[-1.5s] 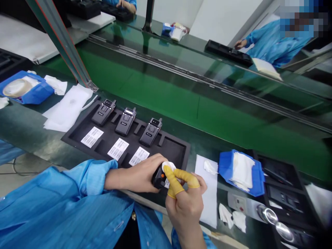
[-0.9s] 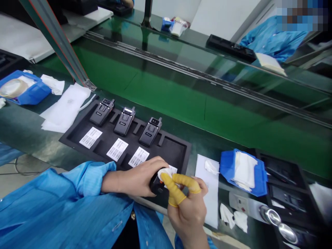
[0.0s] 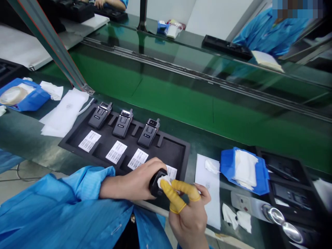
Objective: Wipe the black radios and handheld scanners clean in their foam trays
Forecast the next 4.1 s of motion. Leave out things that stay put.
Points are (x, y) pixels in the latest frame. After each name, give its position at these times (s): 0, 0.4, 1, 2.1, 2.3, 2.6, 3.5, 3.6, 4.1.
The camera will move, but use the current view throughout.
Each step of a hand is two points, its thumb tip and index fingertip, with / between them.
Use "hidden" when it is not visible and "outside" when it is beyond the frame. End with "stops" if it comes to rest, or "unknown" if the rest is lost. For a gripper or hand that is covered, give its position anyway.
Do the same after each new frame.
black handheld radio: (157, 183) (156, 183) (158, 184) (179, 140) (177, 139) (177, 139) (174, 143) stops
small white wipe: (163, 181) (162, 175) (165, 171) (212, 192) (261, 209) (275, 208) (177, 132) (176, 134) (184, 138)
left hand: (158, 191)/(169, 177) (159, 191)/(169, 174) (162, 191)/(170, 176) (188, 148)/(181, 134) (187, 141)/(178, 129) (180, 149)/(179, 136) (167, 180)/(172, 161) (167, 178)/(173, 161) (166, 174)/(173, 161)
right hand: (181, 198)/(167, 189) (177, 192)/(163, 182) (178, 189)/(165, 178) (221, 207)/(215, 199) (269, 224)/(264, 214) (295, 227)/(285, 221) (186, 140)/(179, 142) (187, 141)/(180, 144) (194, 145)/(188, 148)

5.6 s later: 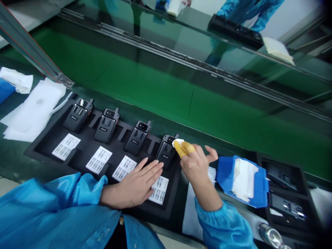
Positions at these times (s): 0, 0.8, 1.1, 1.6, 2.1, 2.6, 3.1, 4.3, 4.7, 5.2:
small white wipe: (177, 142) (186, 153) (162, 155) (184, 163) (150, 130) (146, 132) (139, 126) (154, 131) (145, 127) (138, 144)
left hand: (154, 188)/(163, 172) (154, 189)/(163, 173) (155, 193)/(161, 174) (153, 192)/(161, 175) (125, 173)/(130, 156) stops
right hand: (188, 154)/(181, 158) (192, 167)/(185, 167) (171, 167)/(164, 167) (190, 178)/(184, 179) (159, 143)/(154, 141) (155, 141)/(151, 145) (147, 136)/(142, 135) (160, 141)/(154, 142) (151, 138)/(147, 138) (147, 153)/(140, 150)

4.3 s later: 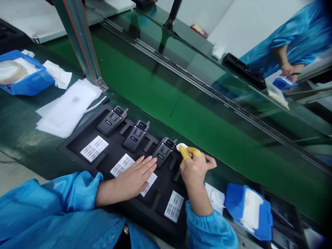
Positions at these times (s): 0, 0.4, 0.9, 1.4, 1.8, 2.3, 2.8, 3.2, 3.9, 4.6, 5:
small white wipe: (181, 147) (173, 140) (165, 155) (161, 157) (170, 163) (189, 164) (140, 125) (148, 131) (151, 131) (148, 131) (142, 125)
left hand: (148, 180)/(157, 166) (148, 180)/(157, 166) (149, 181)/(156, 168) (149, 181)/(155, 168) (149, 181)/(156, 168) (132, 169)/(137, 157) (127, 169)/(133, 156) stops
right hand: (187, 158)/(180, 157) (179, 152)/(173, 151) (174, 167)/(167, 162) (168, 168)/(162, 169) (178, 174)/(172, 176) (194, 178)/(191, 172) (148, 134)/(143, 135) (157, 139)/(152, 142) (157, 141)/(153, 143) (157, 139)/(153, 143) (151, 134)/(146, 136)

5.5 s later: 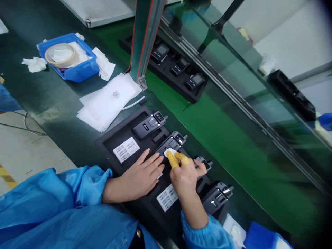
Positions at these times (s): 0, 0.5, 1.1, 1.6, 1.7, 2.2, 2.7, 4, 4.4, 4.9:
small white wipe: (169, 152) (168, 149) (191, 165) (176, 140) (169, 131) (156, 124) (158, 119) (156, 118) (171, 129) (144, 134)
left hand: (159, 179)/(165, 167) (159, 179)/(164, 166) (152, 194)/(150, 179) (141, 211)/(138, 196) (140, 194)/(142, 179) (136, 158)/(139, 144) (135, 156)/(140, 144) (134, 156)/(140, 144) (134, 156)/(140, 144) (136, 159)/(140, 145)
right hand: (178, 163)/(170, 159) (174, 161)/(169, 162) (199, 179)/(191, 174) (186, 152)/(179, 147) (178, 143)/(171, 140) (165, 134)/(160, 137) (165, 128)/(159, 131) (167, 128)/(160, 130) (177, 138)/(172, 138) (151, 143)/(145, 142)

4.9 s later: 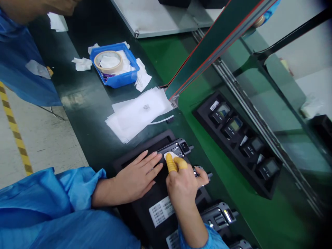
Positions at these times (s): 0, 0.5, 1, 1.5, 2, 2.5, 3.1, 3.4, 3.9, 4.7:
small white wipe: (169, 156) (168, 157) (168, 155) (191, 158) (199, 153) (190, 149) (215, 197) (192, 184) outside outside
right hand: (176, 169)/(168, 165) (176, 171)/(168, 167) (177, 168)/(169, 159) (196, 173)/(189, 167) (203, 166)/(197, 161) (196, 164)/(187, 165) (219, 218)/(213, 210) (193, 200)/(183, 194) outside outside

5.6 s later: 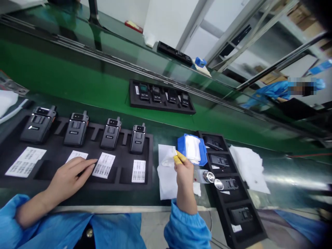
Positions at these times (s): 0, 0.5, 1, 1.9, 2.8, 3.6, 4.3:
small white wipe: (173, 151) (174, 149) (176, 161) (182, 183) hidden (146, 135) (153, 138)
white foam pouch: (167, 172) (163, 167) (161, 169) (170, 172) (158, 176) stops
left hand: (92, 165)/(98, 161) (113, 170)/(120, 165) (156, 157)/(161, 152) (158, 147)/(165, 145) (136, 177)/(141, 166) (135, 172)/(140, 161) (134, 171)/(140, 161)
right hand: (176, 157)/(172, 154) (177, 154)/(176, 148) unknown

